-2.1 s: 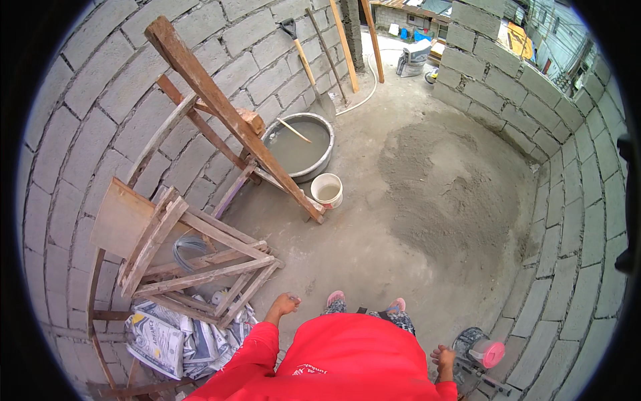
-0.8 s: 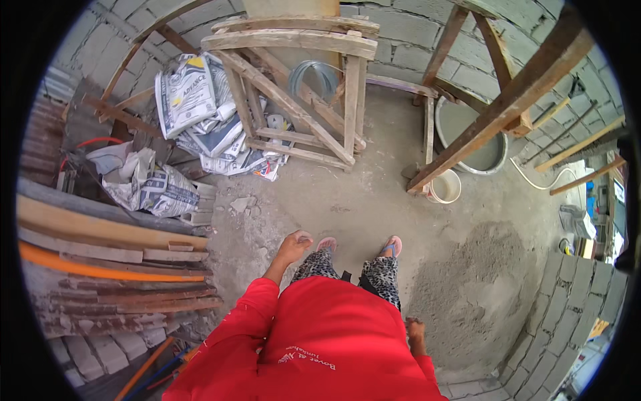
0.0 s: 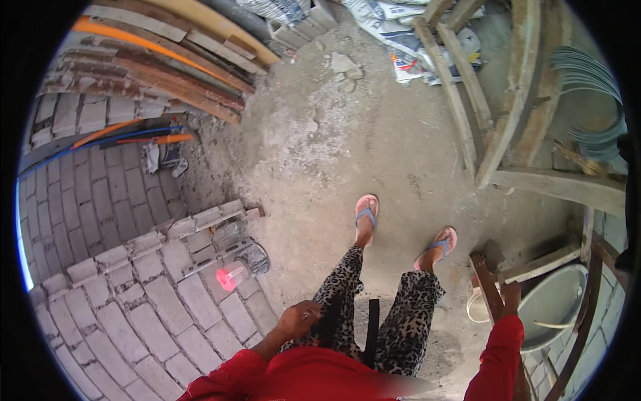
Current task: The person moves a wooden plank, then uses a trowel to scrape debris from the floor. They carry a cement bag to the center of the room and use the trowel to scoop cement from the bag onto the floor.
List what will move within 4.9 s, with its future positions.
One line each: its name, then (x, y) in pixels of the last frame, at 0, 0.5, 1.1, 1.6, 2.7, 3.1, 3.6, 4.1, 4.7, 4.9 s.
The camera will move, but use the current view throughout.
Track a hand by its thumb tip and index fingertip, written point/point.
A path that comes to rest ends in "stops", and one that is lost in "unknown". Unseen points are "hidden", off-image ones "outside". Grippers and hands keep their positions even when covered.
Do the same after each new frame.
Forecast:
metal trowel with wooden handle: hidden (494, 258) (346, 213) (328, 183) (259, 157) (344, 138) (312, 134) (279, 133) (360, 97) (364, 87)
left hand: (319, 316)/(320, 308) (347, 335)/(339, 320) (229, 315)/(233, 315) (259, 218)/(263, 206) (246, 217)/(250, 204) (241, 222)/(246, 209) (239, 216)/(242, 203) (250, 205)/(255, 197) (255, 172)/(258, 166) (249, 187)/(252, 179)
right hand: (502, 284)/(507, 288) (501, 278)/(509, 271) (338, 246)/(341, 246) (309, 195)/(318, 197) (264, 177)/(270, 173) (330, 159)/(339, 157) (303, 159)/(309, 155) (283, 155)/(289, 149) (353, 118)/(361, 120) (358, 109)/(366, 108)

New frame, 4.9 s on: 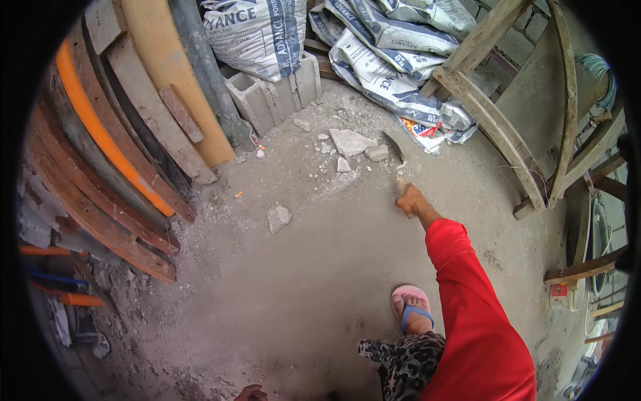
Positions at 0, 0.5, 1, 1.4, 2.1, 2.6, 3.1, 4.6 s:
metal trowel with wooden handle: (400, 165) (270, 276) (368, 141) (346, 156) (273, 214) (262, 207) (234, 222) (275, 247)
left hand: outside/(261, 385) outside/(265, 386) outside outside/(281, 399) outside outside outside outside
right hand: (400, 201)/(406, 197) (316, 298)/(311, 281) (370, 179)/(377, 170) (364, 197)/(366, 185) (315, 234)/(311, 221) (289, 239)/(290, 220) (254, 257)/(259, 243) (287, 289)/(294, 273)

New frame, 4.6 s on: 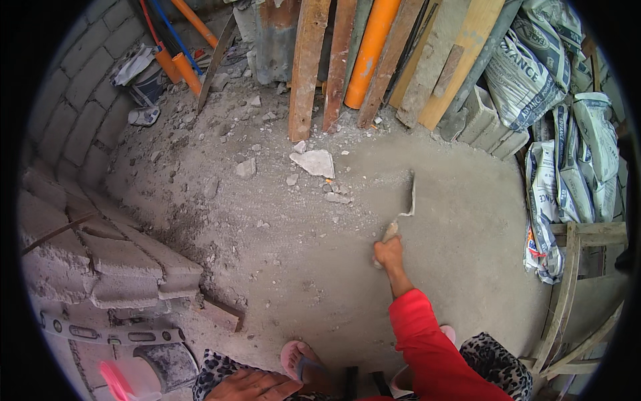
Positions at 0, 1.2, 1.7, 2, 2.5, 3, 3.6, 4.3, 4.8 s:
metal trowel with wooden handle: (407, 212) (292, 214) (306, 181) (304, 215) (242, 258) (317, 244) (337, 322) (296, 242) (348, 346)
left hand: outside/(297, 386) outside outside outside outside outside/(272, 383) (427, 352)/(423, 349) (428, 366)/(429, 380) (426, 370)/(425, 377)
right hand: (381, 245)/(393, 240) (288, 268)/(296, 257) (300, 218)/(311, 209) (296, 267)/(302, 258) (234, 299)/(248, 292) (363, 241)/(363, 227) (345, 297)/(346, 288) (313, 226)/(320, 217) (352, 321)/(351, 310)

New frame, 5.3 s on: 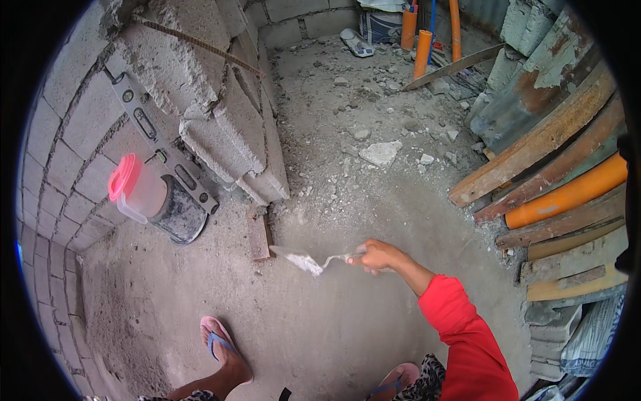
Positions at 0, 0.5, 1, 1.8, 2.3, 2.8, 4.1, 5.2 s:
metal trowel with wooden handle: (320, 265) (365, 198) (279, 244) (307, 301) (327, 278) (302, 287) (305, 289) (300, 286)
right hand: (350, 260)/(361, 255) (390, 208)/(400, 206) (307, 253)/(318, 257) (335, 299)/(347, 290) (362, 306)/(365, 289) (319, 318)/(327, 300) (318, 312)/(324, 302) (307, 320)/(318, 305)

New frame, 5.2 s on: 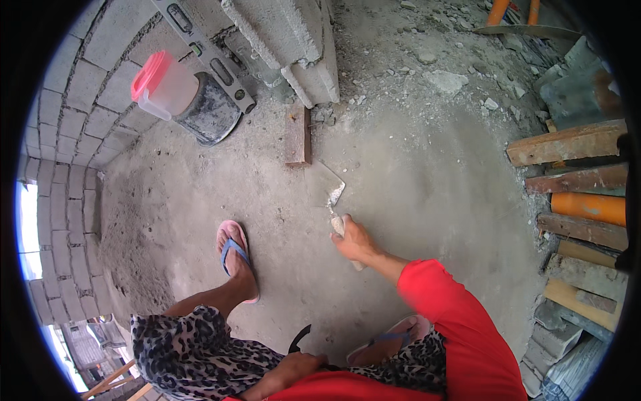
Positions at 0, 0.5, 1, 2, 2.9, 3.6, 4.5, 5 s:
metal trowel with wooden handle: (333, 197) (331, 196) (333, 190) (334, 184) (368, 211) (405, 252) (422, 198) (513, 274)
left hand: (323, 370)/(324, 363) (320, 369)/(325, 361) (320, 366)/(325, 358) (317, 366)/(322, 358) (315, 363)/(317, 354) (318, 359)/(317, 350) (241, 309)/(231, 295) (401, 335)/(428, 299)
right hand: (333, 237)/(347, 222) (330, 232)/(342, 216) (342, 219)/(348, 207) (345, 220)/(352, 212) (395, 213)/(406, 218) (427, 227)/(437, 218) (414, 247)/(402, 242) (483, 299)/(494, 290)

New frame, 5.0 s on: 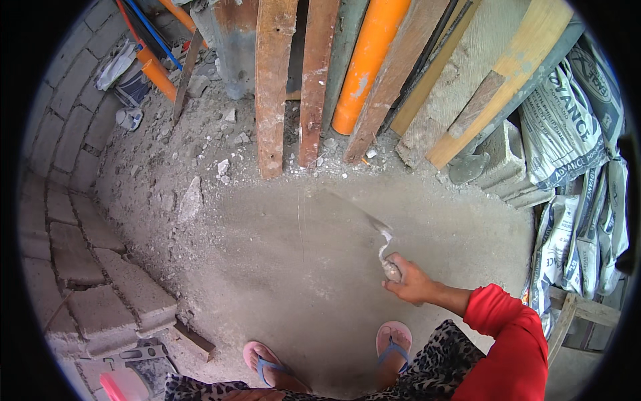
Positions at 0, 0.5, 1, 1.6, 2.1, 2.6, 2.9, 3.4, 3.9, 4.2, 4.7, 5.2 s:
metal trowel with wooden handle: (381, 233) (395, 186) (325, 267) (200, 248) (198, 278) (232, 201) (183, 230) (243, 152) (236, 141) (190, 174) (217, 125) (160, 204)
left hand: outside/(281, 395) outside/(239, 398) outside outside outside outside/(185, 387) outside/(181, 382) unknown
right hand: (383, 282)/(385, 261) (385, 215)/(395, 201) (299, 305)/(315, 297) (187, 276)/(199, 266) (185, 309)/(202, 296) (215, 225)/(235, 213) (190, 254)/(197, 240) (224, 176)/(238, 169) (224, 164)/(237, 156) (192, 202)/(199, 196) (216, 156)/(223, 138) (178, 230)/(174, 211)

